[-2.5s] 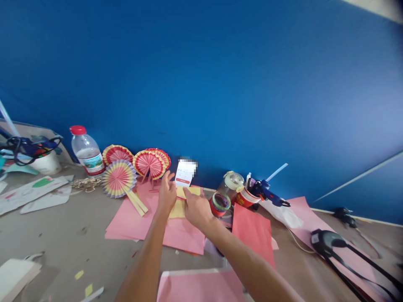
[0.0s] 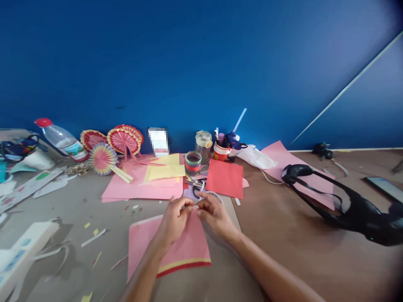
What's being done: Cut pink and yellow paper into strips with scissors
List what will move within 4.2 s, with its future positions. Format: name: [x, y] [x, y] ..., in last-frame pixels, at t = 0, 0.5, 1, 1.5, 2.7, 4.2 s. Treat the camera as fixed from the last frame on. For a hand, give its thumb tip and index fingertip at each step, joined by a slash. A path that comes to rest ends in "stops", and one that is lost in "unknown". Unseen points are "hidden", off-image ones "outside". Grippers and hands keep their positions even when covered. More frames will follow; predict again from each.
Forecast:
pink paper with yellow and red border: [171, 244] [182, 229] [190, 215] [192, 214] [195, 223] [194, 221]
left hand: [191, 206]/[194, 208] [156, 204]/[154, 196] [161, 202]/[160, 204] [160, 200]/[159, 203] [166, 207]/[171, 206] [168, 209]/[171, 206]
right hand: [197, 212]/[195, 195] [204, 201]/[203, 192] [212, 192]/[213, 183] [213, 190]/[216, 183] [173, 203]/[167, 205] [172, 204]/[169, 208]

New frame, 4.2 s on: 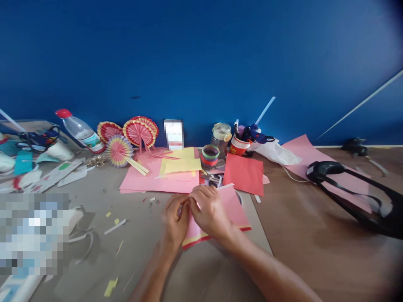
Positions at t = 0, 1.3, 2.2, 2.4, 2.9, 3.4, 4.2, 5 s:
pink paper with yellow and red border: [216, 216] [216, 217] [205, 227] [204, 227] [209, 223] [210, 217] stops
left hand: [189, 203]/[193, 200] [187, 201]/[189, 201] [189, 198]/[188, 203] [189, 198]/[188, 202] [186, 196]/[187, 198] [185, 197]/[184, 195] [187, 199]/[188, 198] [187, 201]/[190, 200]

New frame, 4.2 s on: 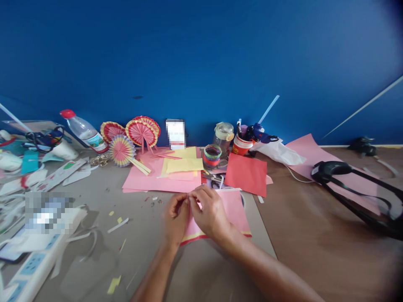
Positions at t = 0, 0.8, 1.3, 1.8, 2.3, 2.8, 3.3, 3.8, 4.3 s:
pink paper with yellow and red border: [214, 217] [214, 219] [214, 220] [212, 223] [210, 223] [207, 217] [209, 217] [207, 225] [216, 215]
left hand: [189, 199]/[190, 198] [189, 201]/[192, 199] [189, 202]/[194, 201] [189, 199]/[191, 200] [187, 198]/[187, 202] [186, 198]/[185, 200] [188, 199]/[186, 201] [189, 198]/[188, 201] [171, 190]/[170, 188]
right hand: [194, 196]/[190, 200] [193, 195]/[191, 201] [196, 196]/[193, 201] [199, 196]/[198, 200] [201, 194]/[200, 196] [199, 192]/[198, 194] [199, 196]/[189, 191] [196, 196]/[194, 202] [206, 186]/[207, 191]

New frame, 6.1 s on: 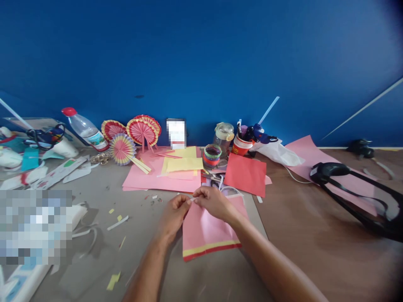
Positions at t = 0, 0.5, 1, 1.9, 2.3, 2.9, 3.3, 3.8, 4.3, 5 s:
pink paper with yellow and red border: [212, 226] [212, 226] [212, 221] [209, 212] [210, 210] [208, 220] [209, 220] [209, 220] [209, 220] [214, 209]
left hand: [195, 200]/[191, 207] [190, 195]/[189, 201] [182, 190]/[183, 190] [186, 196]/[186, 201] [174, 192]/[175, 197] [184, 195]/[181, 189] [185, 197]/[184, 193] [181, 197]/[184, 196] [180, 196]/[181, 190] [179, 191]/[177, 189]
right hand: [196, 200]/[194, 200] [197, 197]/[195, 198] [201, 193]/[196, 193] [208, 191]/[202, 187] [213, 189]/[206, 187] [207, 198]/[199, 195] [207, 197]/[199, 193] [207, 197]/[200, 195] [206, 197]/[199, 194] [209, 190]/[207, 181]

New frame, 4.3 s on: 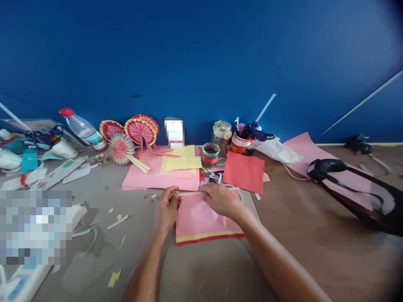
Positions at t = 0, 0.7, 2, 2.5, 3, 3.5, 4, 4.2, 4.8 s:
pink paper with yellow and red border: [208, 217] [213, 207] [197, 212] [196, 226] [197, 275] [198, 279] [199, 284] stops
yellow paper sheet: [183, 163] [183, 163] [183, 163] [183, 163] [183, 163] [183, 163] [183, 163] [183, 163] [177, 154]
left hand: [179, 194]/[179, 189] [177, 189]/[176, 188] [174, 195]/[202, 192] [149, 187]/[161, 183] [154, 185]/[160, 184] [166, 184]/[166, 184] [167, 185]/[168, 184] [170, 186]/[171, 185] [176, 190]/[178, 187]
right hand: [205, 195]/[198, 192] [207, 188]/[205, 179] [190, 212]/[189, 208] [190, 200]/[191, 211] outside/[164, 236] [181, 205]/[180, 206] [186, 194]/[179, 189] [192, 169]/[188, 166] [186, 163]/[183, 156]

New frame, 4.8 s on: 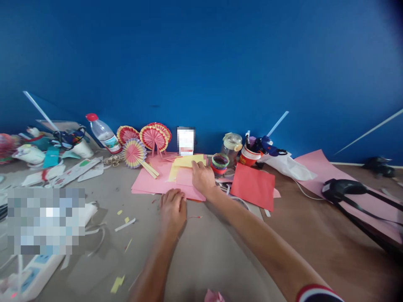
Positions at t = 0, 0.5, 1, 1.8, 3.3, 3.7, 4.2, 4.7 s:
yellow paper sheet: [188, 162] [187, 168] [188, 174] [188, 174] [188, 174] [187, 175] [186, 170] [186, 168]
large pink paper sheet: [167, 181] [167, 181] [167, 181] [167, 181] [167, 181] [167, 181] [170, 186] [173, 194]
left hand: [184, 198]/[187, 194] [184, 203]/[189, 196] [185, 204]/[188, 196] [183, 202]/[185, 193] [177, 196]/[181, 194] [177, 198]/[182, 197] [177, 200]/[184, 197] [180, 206]/[188, 205]
right hand: [195, 171]/[192, 164] [190, 182]/[188, 173] [193, 205]/[188, 203] [194, 206]/[190, 197] [187, 183]/[184, 178] [187, 189]/[182, 175] [184, 180]/[182, 169] [181, 178]/[182, 167]

